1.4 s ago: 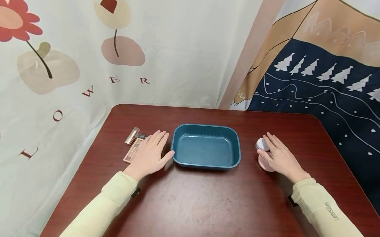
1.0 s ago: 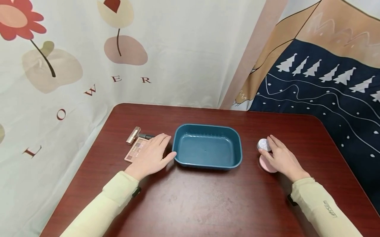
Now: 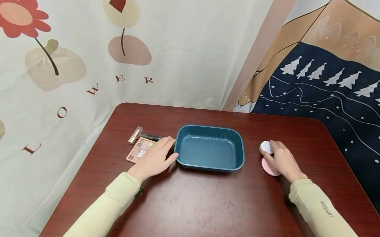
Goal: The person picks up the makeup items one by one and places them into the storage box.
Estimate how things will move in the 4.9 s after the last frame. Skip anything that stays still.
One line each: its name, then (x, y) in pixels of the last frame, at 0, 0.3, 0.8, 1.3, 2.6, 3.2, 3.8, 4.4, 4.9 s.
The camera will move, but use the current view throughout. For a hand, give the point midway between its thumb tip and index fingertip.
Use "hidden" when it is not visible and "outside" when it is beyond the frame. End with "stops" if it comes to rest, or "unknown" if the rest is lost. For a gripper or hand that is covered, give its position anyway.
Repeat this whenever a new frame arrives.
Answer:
small round white powder jar: (267, 148) (268, 148) (269, 147) (265, 146) (255, 144) (250, 144) (246, 146) (241, 148) (237, 150)
right hand: (262, 147) (263, 147) (265, 146) (260, 145) (250, 143) (245, 144) (241, 146) (235, 148) (230, 149)

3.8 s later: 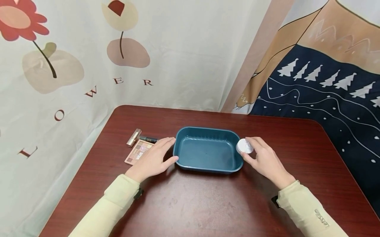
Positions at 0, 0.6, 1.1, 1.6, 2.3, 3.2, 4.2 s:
small round white powder jar: (245, 147) (239, 149) (235, 151) (234, 152) (229, 154) (224, 157) (224, 160)
right hand: (239, 147) (233, 150) (229, 151) (228, 151) (223, 153) (218, 156) (217, 159)

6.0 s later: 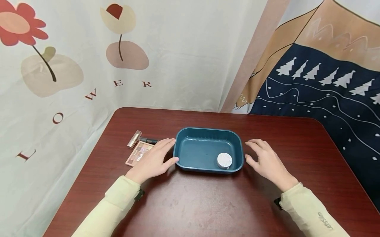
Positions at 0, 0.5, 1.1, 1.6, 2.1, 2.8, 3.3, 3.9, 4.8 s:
round pink compact: (272, 166) (272, 166) (272, 166) (272, 166) (271, 165) (270, 164) (266, 161) (260, 156) (248, 151)
right hand: (241, 150) (251, 152) (260, 156) (261, 161) (261, 164) (261, 163) (257, 160) (251, 154) (240, 149)

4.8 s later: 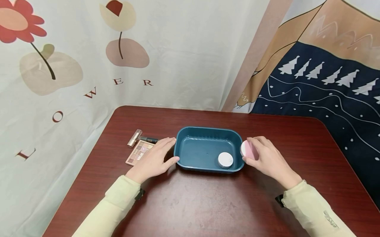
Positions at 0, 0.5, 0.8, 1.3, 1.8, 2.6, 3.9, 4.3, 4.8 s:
round pink compact: (250, 151) (242, 148) (237, 147) (229, 146) (222, 146) (214, 148) (208, 155) stops
right hand: (241, 149) (234, 147) (229, 145) (220, 145) (212, 146) (205, 148) (199, 156) (199, 157) (202, 156)

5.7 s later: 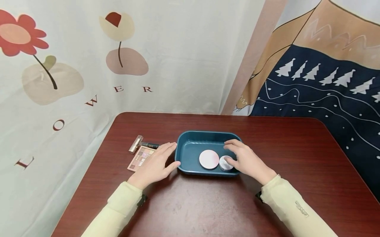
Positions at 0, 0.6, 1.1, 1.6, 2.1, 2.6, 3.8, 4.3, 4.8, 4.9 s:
right hand: (219, 153) (232, 154) (237, 153) stops

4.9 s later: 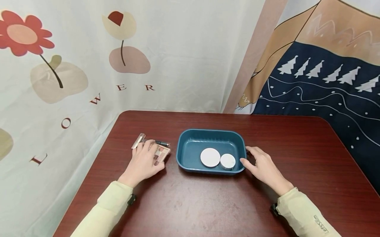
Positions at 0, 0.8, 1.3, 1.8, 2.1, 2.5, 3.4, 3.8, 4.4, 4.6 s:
eyeshadow palette: (152, 154) (155, 150) (161, 146) (170, 144) (176, 143) (186, 142) (198, 145) (199, 146) stops
left hand: (154, 156) (157, 153) (161, 151) (171, 149) (176, 147) (188, 146) (199, 148) (201, 149) stops

